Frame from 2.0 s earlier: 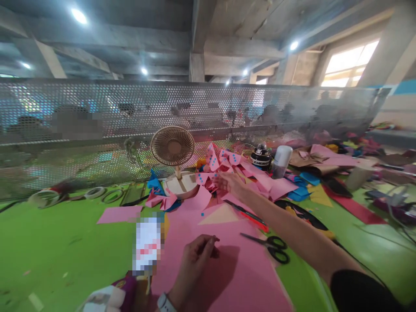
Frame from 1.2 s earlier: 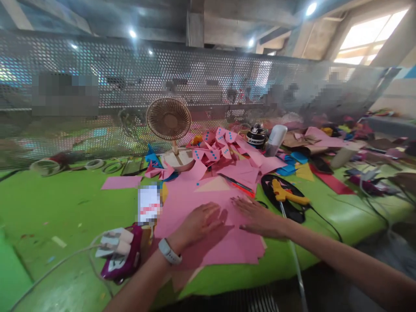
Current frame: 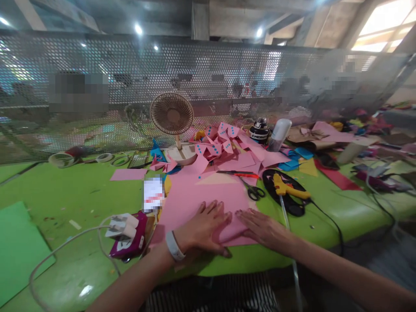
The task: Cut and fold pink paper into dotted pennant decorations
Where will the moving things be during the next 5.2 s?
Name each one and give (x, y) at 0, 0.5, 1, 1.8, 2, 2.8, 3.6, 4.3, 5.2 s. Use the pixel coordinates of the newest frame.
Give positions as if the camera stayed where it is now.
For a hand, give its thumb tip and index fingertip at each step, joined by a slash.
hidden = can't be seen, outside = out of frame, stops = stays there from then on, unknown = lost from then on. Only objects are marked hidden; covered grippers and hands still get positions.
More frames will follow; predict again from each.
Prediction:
pink paper sheet: (208, 215) (205, 212) (204, 203) (205, 205) (205, 205) (208, 205) (209, 211) (207, 207) (207, 202)
left hand: (227, 258)/(231, 214) (229, 250)/(230, 220) (224, 216)/(215, 224) (221, 211)/(211, 222) (221, 213)/(211, 223) (223, 212)/(210, 222) (205, 207)/(198, 217) (195, 207)/(189, 217) (193, 206)/(186, 217)
right hand: (244, 237)/(234, 216) (252, 236)/(234, 223) (246, 199)/(241, 201) (243, 197)/(238, 199) (242, 199)/(240, 201) (244, 214)/(239, 206) (228, 221)/(221, 199) (222, 225)/(212, 200) (225, 226)/(214, 200)

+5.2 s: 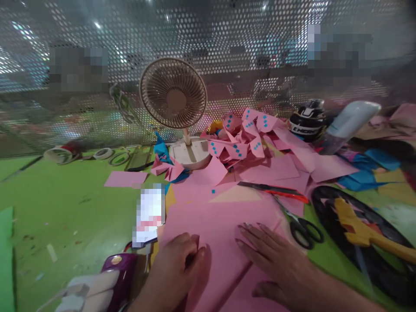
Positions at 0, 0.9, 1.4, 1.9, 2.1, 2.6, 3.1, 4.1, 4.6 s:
pink paper sheet: (226, 247) (224, 237) (224, 235) (224, 238) (225, 242) (225, 244) (225, 245) (227, 256) (222, 265)
right hand: (257, 298)/(238, 245) (259, 294)/(240, 240) (259, 296)/(243, 236) (259, 294)/(243, 235) (257, 295)/(242, 240) (256, 293)/(242, 241) (256, 292)/(242, 242) (262, 302)/(245, 245) (264, 305)/(245, 250)

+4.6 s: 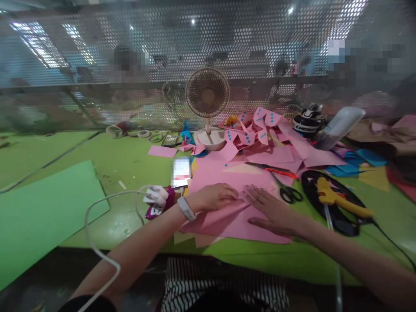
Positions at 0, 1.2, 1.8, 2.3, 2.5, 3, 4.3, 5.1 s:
pink paper sheet: (228, 199) (231, 197) (230, 199) (228, 200) (228, 199) (228, 201) (243, 200) (236, 197)
left hand: (231, 203)/(239, 202) (223, 220)/(243, 211) (182, 245)/(214, 233) (180, 251)/(211, 235) (179, 250)/(211, 236) (180, 247)/(212, 235) (223, 190)/(223, 191) (228, 217)/(228, 194)
right hand: (252, 222)/(244, 194) (259, 213)/(256, 182) (258, 211)/(256, 182) (247, 236)/(233, 203) (251, 227)/(240, 198) (260, 200)/(250, 186) (304, 222)/(288, 203) (252, 218)/(238, 215)

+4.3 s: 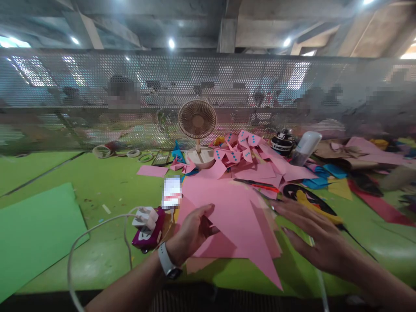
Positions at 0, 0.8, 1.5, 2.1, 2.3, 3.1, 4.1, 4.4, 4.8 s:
pink paper sheet: (234, 217) (228, 215) (223, 211) (222, 207) stops
left hand: (215, 208)/(215, 209) (221, 236)/(221, 212) (215, 228)/(219, 213) (218, 230)/(220, 207) (222, 247)/(225, 214) (221, 243)/(222, 210) (221, 239)/(218, 207) (221, 238)/(218, 207) (221, 233)/(219, 207)
right hand: (287, 233)/(272, 215) (244, 235)/(231, 233) (233, 207)/(243, 216) (229, 207)/(234, 212) (228, 206)/(233, 212) (234, 204)/(237, 209) (233, 204)/(236, 209) (233, 204)/(236, 209) (235, 201)/(234, 201)

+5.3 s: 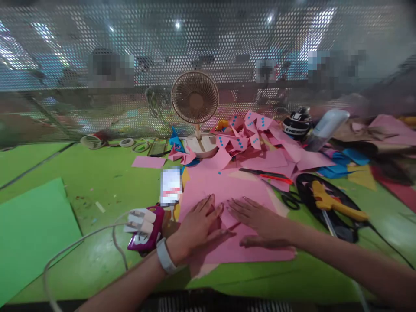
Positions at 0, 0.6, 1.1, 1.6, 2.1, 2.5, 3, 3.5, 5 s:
left hand: (227, 234)/(224, 205) (224, 228)/(224, 207) (224, 231)/(225, 207) (225, 253)/(228, 233) (230, 259)/(227, 234) (225, 261)/(227, 238) (245, 263)/(242, 213) (241, 288)/(241, 220) (223, 295)/(231, 232)
right hand: (244, 249)/(228, 209) (255, 240)/(242, 205) (242, 243)/(229, 205) (244, 248)/(229, 205) stops

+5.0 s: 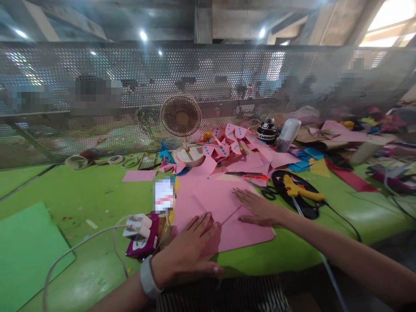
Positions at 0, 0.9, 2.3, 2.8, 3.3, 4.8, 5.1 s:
pink paper sheet: (218, 208) (220, 199) (219, 182) (226, 225) (224, 222) (223, 202) (223, 204)
left hand: (218, 276)/(221, 225) (201, 203)/(197, 200) (200, 193)/(199, 189) (198, 215)/(215, 207) (221, 217)/(221, 193) (237, 257)/(231, 215) (238, 258)/(230, 218)
right hand: (242, 221)/(234, 194) (242, 203)/(242, 204) (239, 188)/(234, 186) (254, 208)/(239, 206) (254, 213)/(233, 208) (241, 203)/(240, 188) (238, 239)/(228, 215)

